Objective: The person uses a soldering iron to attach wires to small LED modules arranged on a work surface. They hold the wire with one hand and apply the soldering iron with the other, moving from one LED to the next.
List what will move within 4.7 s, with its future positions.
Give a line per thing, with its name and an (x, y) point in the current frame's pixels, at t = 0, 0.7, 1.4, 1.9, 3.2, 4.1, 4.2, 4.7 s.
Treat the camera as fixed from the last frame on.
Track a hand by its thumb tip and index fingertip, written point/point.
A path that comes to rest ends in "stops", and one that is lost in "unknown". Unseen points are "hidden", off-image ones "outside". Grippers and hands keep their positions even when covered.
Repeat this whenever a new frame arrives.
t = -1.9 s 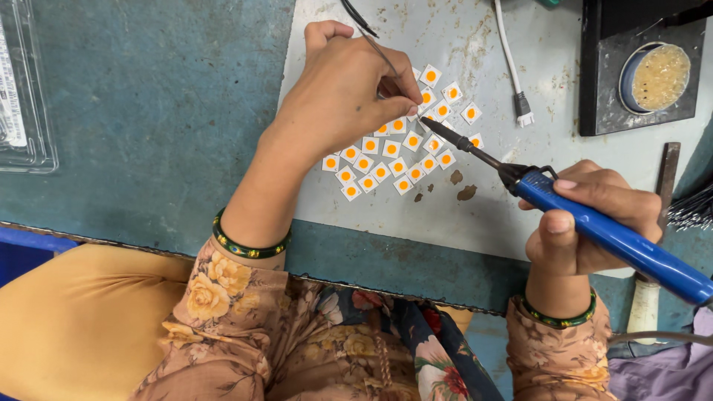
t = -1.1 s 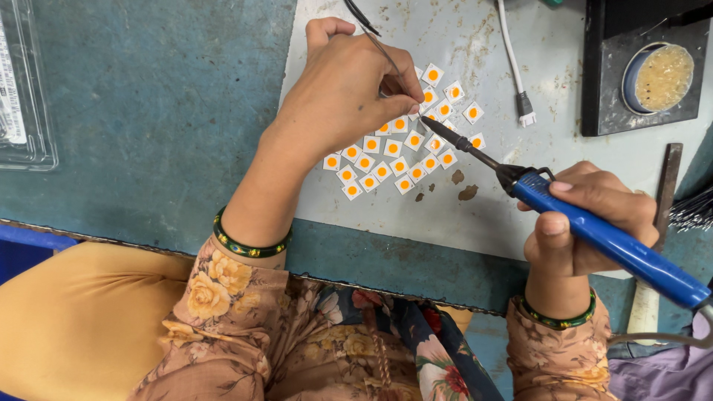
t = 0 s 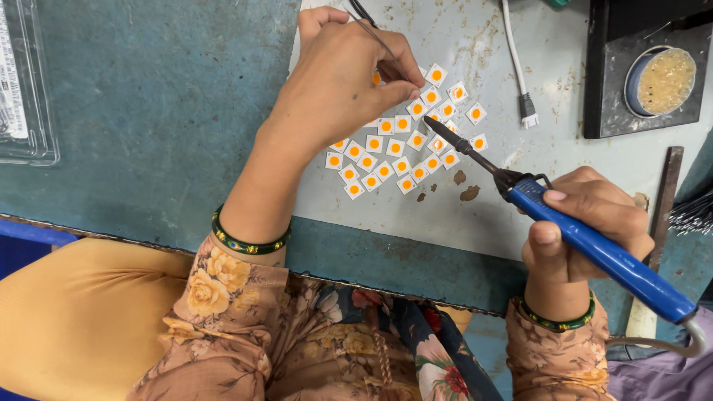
blue soldering iron: (557, 219) (567, 221) (528, 220) (567, 210) (572, 194) (568, 195) (568, 195) (560, 202)
thin solder wire: (389, 51) (386, 32) (379, 26) (376, 31) (395, 57) stops
left hand: (411, 85)/(410, 86) (415, 62)/(413, 55) (411, 61)/(410, 49) (407, 65)/(402, 56) (409, 96)/(411, 96) stops
right hand: (538, 225)/(573, 196) (553, 230)/(589, 201) (497, 221)/(533, 197) (566, 226)/(608, 195) (578, 201)/(606, 175) (562, 201)/(593, 177) (562, 201)/(596, 177) (550, 208)/(584, 181)

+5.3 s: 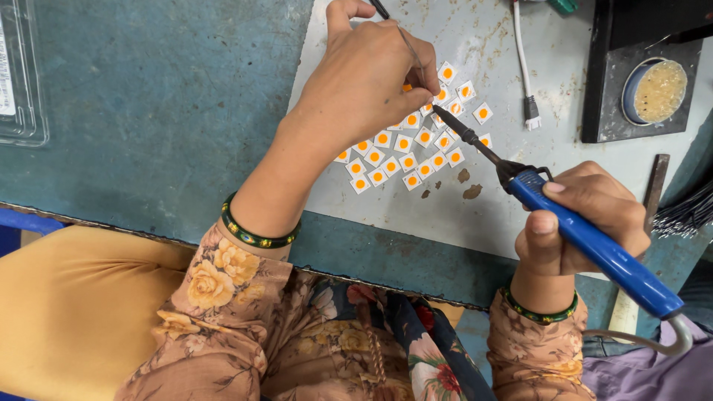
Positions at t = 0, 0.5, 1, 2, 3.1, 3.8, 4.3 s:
blue soldering iron: (554, 208) (577, 209) (549, 198) (548, 201) (611, 183) (591, 212) (578, 206)
thin solder wire: (416, 57) (400, 41) (393, 46) (392, 43) (404, 94) (404, 109) (399, 110)
left hand: (424, 89)/(422, 93) (417, 79)/(414, 75) (407, 87)/(408, 86) (404, 79)/(405, 78) (427, 112)/(420, 103) (429, 126)/(424, 125) (426, 126)/(421, 125)
right hand: (541, 213)/(576, 189) (568, 217)/(602, 191) (546, 208)/(578, 182) (539, 211)/(574, 184) (654, 199)/(665, 173) (598, 213)/(607, 188) (579, 209)/(589, 185)

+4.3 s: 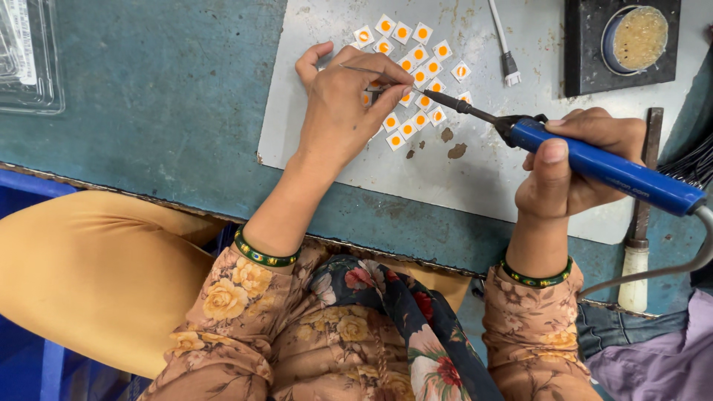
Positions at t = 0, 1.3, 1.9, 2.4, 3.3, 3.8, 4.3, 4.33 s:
blue soldering iron: (559, 147) (568, 157) (567, 160) (566, 159) (564, 160) (560, 171) (578, 159) (581, 159)
thin solder wire: (382, 75) (388, 108) stops
left hand: (408, 88)/(404, 89) (409, 108)/(406, 108) (411, 108)/(408, 108) (410, 108)/(409, 107) (409, 109)/(411, 108) (409, 109)/(410, 108) (413, 105)/(411, 101) (414, 106)/(414, 102)
right hand: (555, 144)/(572, 129) (566, 158)/(658, 160) (563, 159)/(615, 146) (562, 159)/(613, 149) (558, 158)/(608, 150) (545, 171)/(589, 154) (603, 164)/(637, 149) (607, 164)/(647, 149)

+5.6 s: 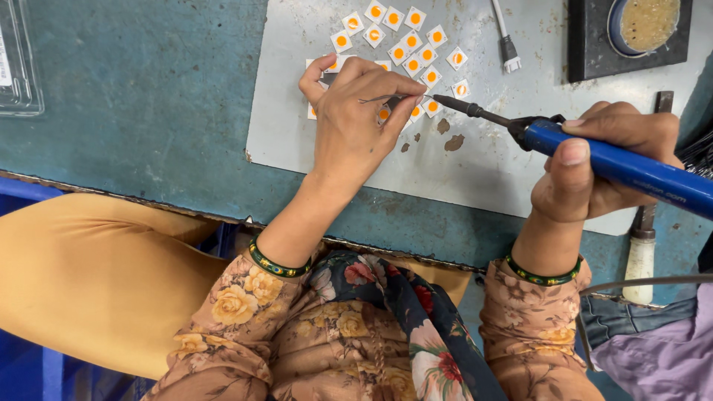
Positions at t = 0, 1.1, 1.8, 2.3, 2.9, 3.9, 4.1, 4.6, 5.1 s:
blue soldering iron: (570, 147) (577, 143) (569, 160) (569, 160) (569, 159) (562, 144) (560, 147) (558, 152) (558, 155)
thin solder wire: (394, 96) (386, 102) (391, 118) (394, 118) (394, 119) (373, 104) (382, 104) (387, 105) (380, 103)
left hand: (418, 97)/(418, 95) (413, 100)/(413, 97) (414, 115)/(414, 113) (418, 115)/(417, 111) (417, 115)/(417, 113) (399, 110)/(398, 106) (403, 111)/(403, 106) stops
right hand: (568, 148)/(608, 135) (596, 140)/(629, 132) (561, 156)/(607, 142) (562, 155)/(608, 138) (567, 158)/(616, 140) (584, 144)/(600, 129) (572, 146)/(596, 134) (570, 152)/(609, 136) (562, 150)/(595, 136)

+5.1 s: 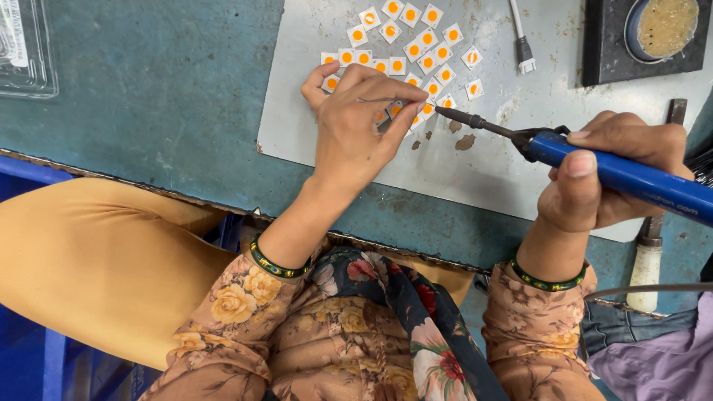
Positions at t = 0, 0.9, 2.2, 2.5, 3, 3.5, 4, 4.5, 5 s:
blue soldering iron: (573, 158) (564, 155) (565, 156) (565, 157) (563, 163) (563, 167) (557, 159) (550, 167) (549, 171)
thin solder wire: (396, 99) (381, 98) (375, 98) (382, 108) (388, 108) (387, 107) (361, 115) (368, 115) (368, 116)
left hand: (421, 103)/(420, 102) (403, 106)/(402, 104) (398, 108)/(399, 106) (403, 115)/(400, 109) (408, 114)/(404, 109) (406, 113)/(405, 109) (383, 117)/(381, 111) (389, 118)/(386, 113) (389, 119)/(385, 114)
right hand: (578, 153)/(611, 141) (573, 154)/(608, 140) (578, 154)/(600, 141) (577, 154)/(603, 141) (566, 162)/(602, 148) (563, 164)/(614, 151) (567, 156)/(585, 143) (553, 164)/(587, 154) (548, 171)/(602, 158)

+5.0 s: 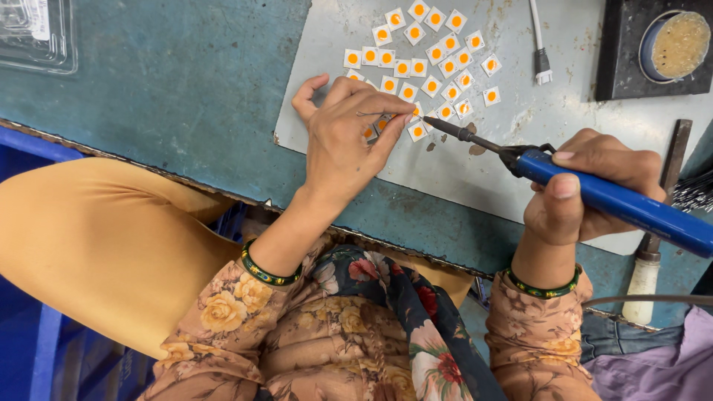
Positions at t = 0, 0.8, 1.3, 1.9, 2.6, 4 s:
blue soldering iron: (566, 179) (569, 173) (582, 163) (562, 180) (553, 182) (567, 185)
thin solder wire: (387, 114) (379, 109) (387, 113) (369, 126) (374, 128) (395, 136)
left hand: (407, 118)/(404, 112) (401, 111)/(401, 106) (402, 117)/(401, 113) (390, 128)/(389, 122) (392, 127)/(391, 124) (412, 135)/(408, 134)
right hand: (566, 178)/(620, 169) (588, 172)/(621, 159) (620, 168)/(633, 149) (564, 177)/(591, 162) (549, 178)/(575, 165) (568, 185)/(621, 175)

